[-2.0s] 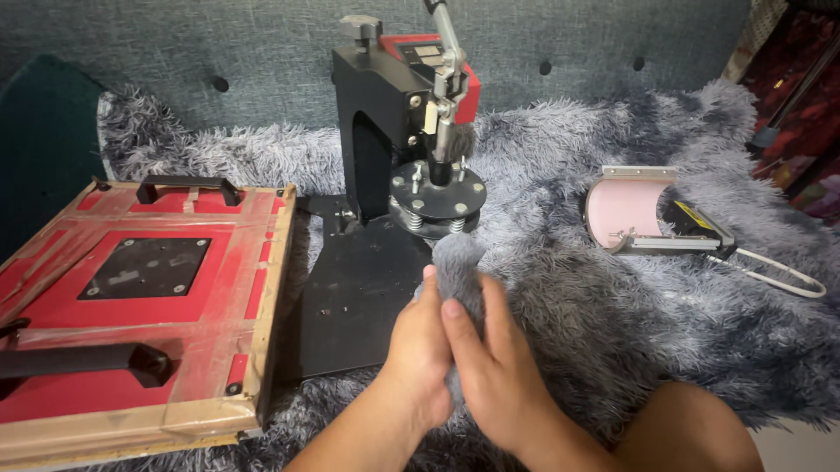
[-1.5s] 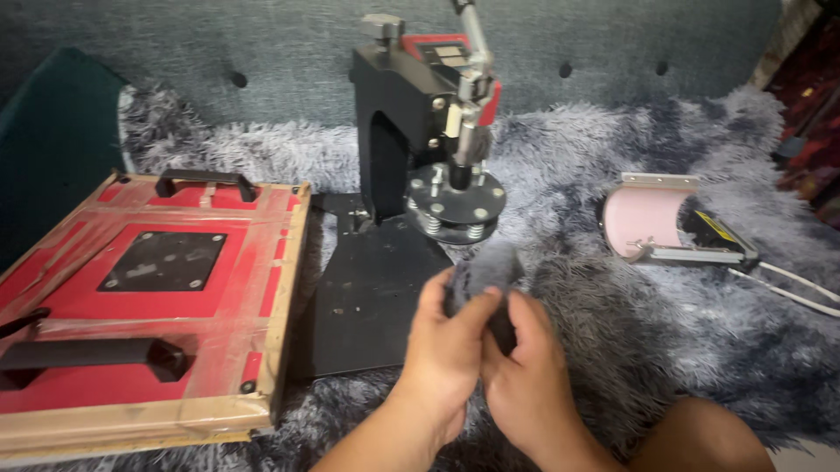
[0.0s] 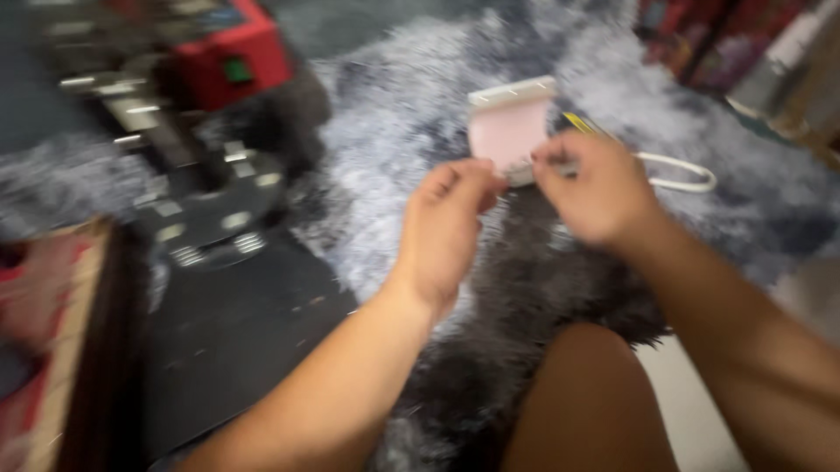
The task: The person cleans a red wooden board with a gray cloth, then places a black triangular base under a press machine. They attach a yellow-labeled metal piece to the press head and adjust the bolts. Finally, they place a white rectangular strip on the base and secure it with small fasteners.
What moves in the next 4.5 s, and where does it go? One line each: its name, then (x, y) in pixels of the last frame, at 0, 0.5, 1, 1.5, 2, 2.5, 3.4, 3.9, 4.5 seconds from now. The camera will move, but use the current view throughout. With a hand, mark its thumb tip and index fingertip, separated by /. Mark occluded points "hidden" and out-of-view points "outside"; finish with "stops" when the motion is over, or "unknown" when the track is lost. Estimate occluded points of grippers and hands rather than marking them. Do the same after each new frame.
black metal bracket with yellow caution label: (583, 127) (586, 141) (582, 140) (591, 141) (585, 139) (633, 71) (322, 371) (62, 424) outside
pink curved mug heating attachment: (512, 134) (524, 141) (527, 132) (524, 133) (527, 133) (525, 126) (478, 156) stops
left hand: (485, 172)/(493, 170) (522, 173)/(528, 174) (537, 164)/(544, 171) (546, 177)/(552, 181) (539, 181)/(546, 190) (547, 163)/(558, 172) (325, 348)/(334, 339) (99, 443)/(124, 371) outside/(42, 370)
right hand: (540, 169)/(541, 162) (592, 167)/(600, 150) (574, 170)/(612, 145) (599, 170)/(609, 138) (584, 164)/(587, 136) (648, 72)/(650, 56) (369, 230)/(368, 204) (146, 330)/(138, 286) (119, 343)/(61, 375)

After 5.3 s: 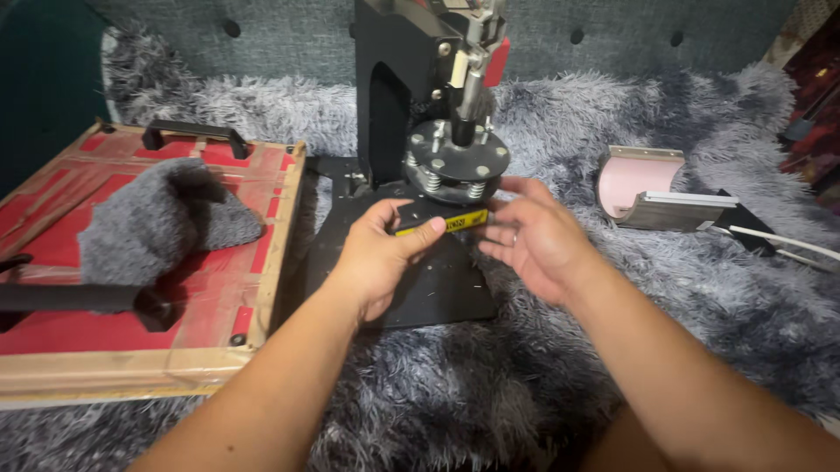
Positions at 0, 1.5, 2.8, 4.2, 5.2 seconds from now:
black metal bracket with yellow caution label: (442, 219) (400, 200) (422, 196) (423, 193) (391, 199)
silver wing screw: (486, 131) (486, 131) (443, 133) stops
black and red heat press machine: (433, 85) (411, 95) (417, 84) stops
left hand: (440, 223)/(430, 209) (373, 195)/(378, 167) (397, 198)/(396, 167) (389, 189)/(392, 161) (375, 195)/(381, 168)
right hand: (502, 211)/(494, 184) (457, 170)/(435, 160) (446, 145)/(439, 119) (453, 138)/(439, 125) (450, 137)/(439, 130)

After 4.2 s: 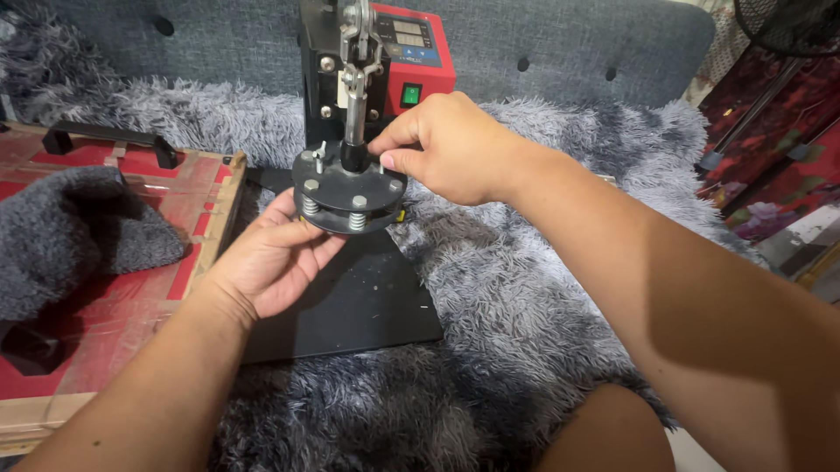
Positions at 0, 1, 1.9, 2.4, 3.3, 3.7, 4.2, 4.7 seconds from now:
black metal bracket with yellow caution label: (361, 218) (323, 225) (314, 254) (354, 224) (363, 212) (339, 215) stops
left hand: (322, 214)/(327, 182) (304, 221)/(313, 190) (280, 255)/(280, 236) (328, 221)/(340, 195) (335, 202)/(338, 174) (323, 213)/(331, 183) stops

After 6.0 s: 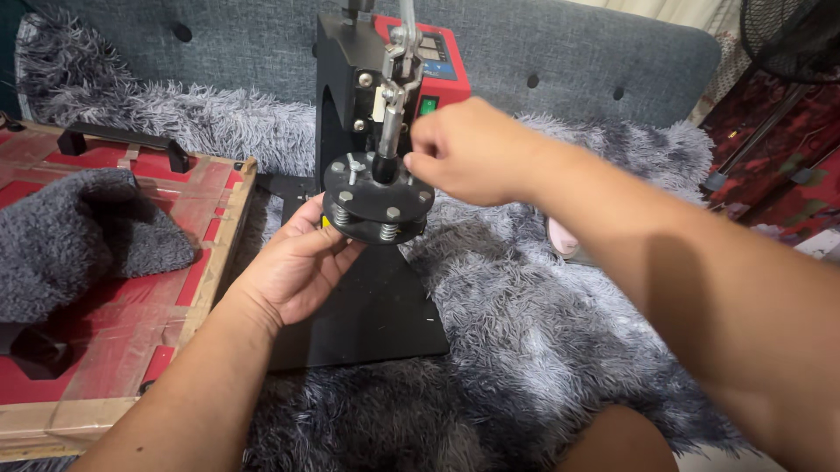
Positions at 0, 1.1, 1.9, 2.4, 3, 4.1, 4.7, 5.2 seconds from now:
black metal bracket with yellow caution label: (354, 227) (341, 230) (320, 235) (309, 245) (311, 246) (322, 234) (328, 247) (296, 238)
silver wing screw: (409, 169) (406, 172) hidden hidden hidden hidden hidden (384, 169)
silver wing screw: (354, 168) (354, 168) (323, 175) (322, 189) (318, 193) hidden (246, 190) (246, 190)
left hand: (345, 223)/(350, 191) (340, 222)/(347, 192) (339, 229)/(343, 199) (346, 239)/(340, 207) (347, 238)/(343, 210) (341, 232)/(343, 200) (326, 227)/(339, 196) (274, 180)/(317, 185)
right hand: (411, 163)/(435, 168) (398, 159)/(427, 193) (367, 182)/(356, 173) (345, 174)/(339, 169) (361, 182)/(350, 174) (365, 184)/(352, 163) (375, 136)/(393, 134) (390, 199)/(389, 171)

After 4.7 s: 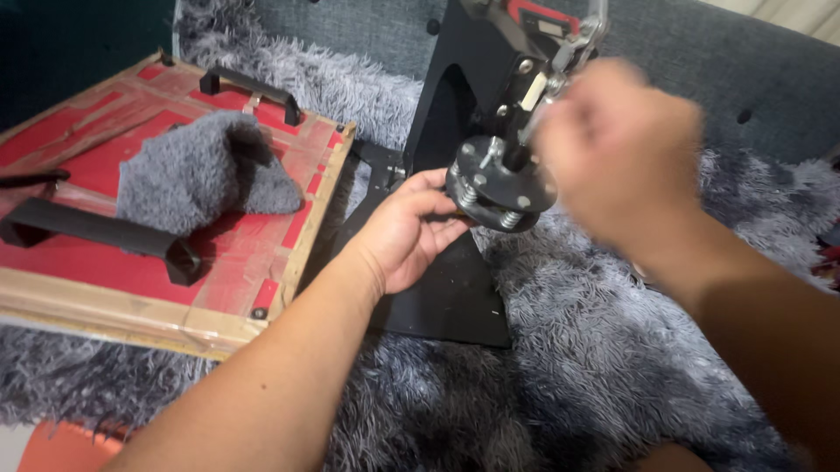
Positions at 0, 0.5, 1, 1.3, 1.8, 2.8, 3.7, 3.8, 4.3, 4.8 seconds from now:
black metal bracket with yellow caution label: (462, 214) (447, 197) (456, 201) (462, 204) (456, 205) (456, 205) hidden hidden hidden (451, 203)
silver wing screw: (492, 151) (492, 151) (492, 151) (492, 151) (499, 140) (472, 143) hidden hidden hidden (464, 141)
left hand: (448, 197)/(462, 171) (419, 143)/(450, 156) (457, 118)/(474, 159) (481, 123)/(442, 150) (469, 140)/(464, 132) (470, 132)/(470, 136) (487, 128)/(444, 136) (488, 132)/(447, 130) (489, 136)/(458, 126) (423, 171)/(466, 192)
right hand: (539, 118)/(557, 120) (518, 183)/(517, 156) (508, 144)/(522, 177) (519, 158)/(522, 182) (514, 154)/(535, 155) (507, 144)/(516, 170) (530, 157)/(521, 141) (528, 156)/(520, 147) (523, 145)/(526, 172) (531, 158)/(516, 141)

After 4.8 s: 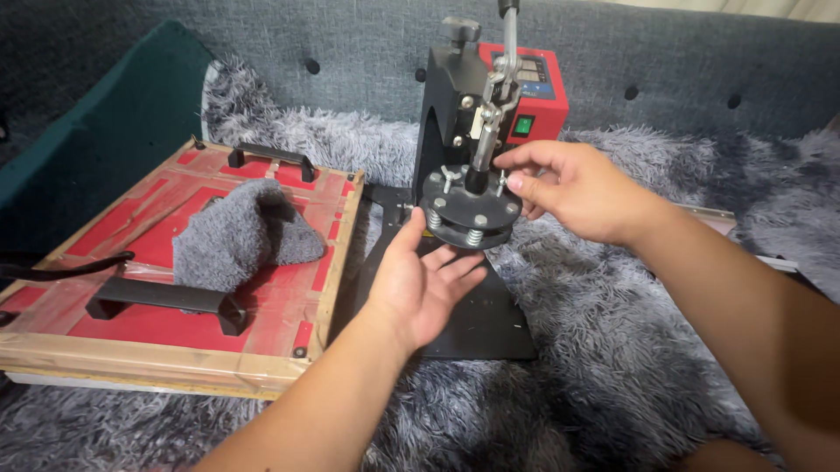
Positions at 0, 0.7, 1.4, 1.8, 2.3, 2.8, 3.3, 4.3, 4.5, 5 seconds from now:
silver wing screw: (503, 180) hidden hidden hidden (501, 182) (503, 186) (503, 181) (498, 180) (501, 180) (534, 164)
silver wing screw: (449, 177) (449, 177) (444, 178) (441, 179) (451, 172) (460, 181) (462, 170) hidden hidden (477, 156)
left hand: (415, 210)/(459, 221) (411, 206)/(447, 202) (407, 213)/(448, 205) (399, 217)/(446, 208) (463, 173)/(438, 179) (461, 175)/(444, 184) (456, 175)/(441, 168) (453, 177)/(441, 177) (451, 180)/(439, 177) (460, 216)/(427, 181)
right hand: (509, 183)/(494, 169) (488, 183)/(497, 168) (441, 182)/(455, 180) (442, 172)/(470, 170) (511, 191)/(501, 172) (503, 188)/(514, 185) (508, 188)/(508, 173) (497, 184)/(510, 182) (498, 184)/(512, 182) (591, 228)/(594, 220)

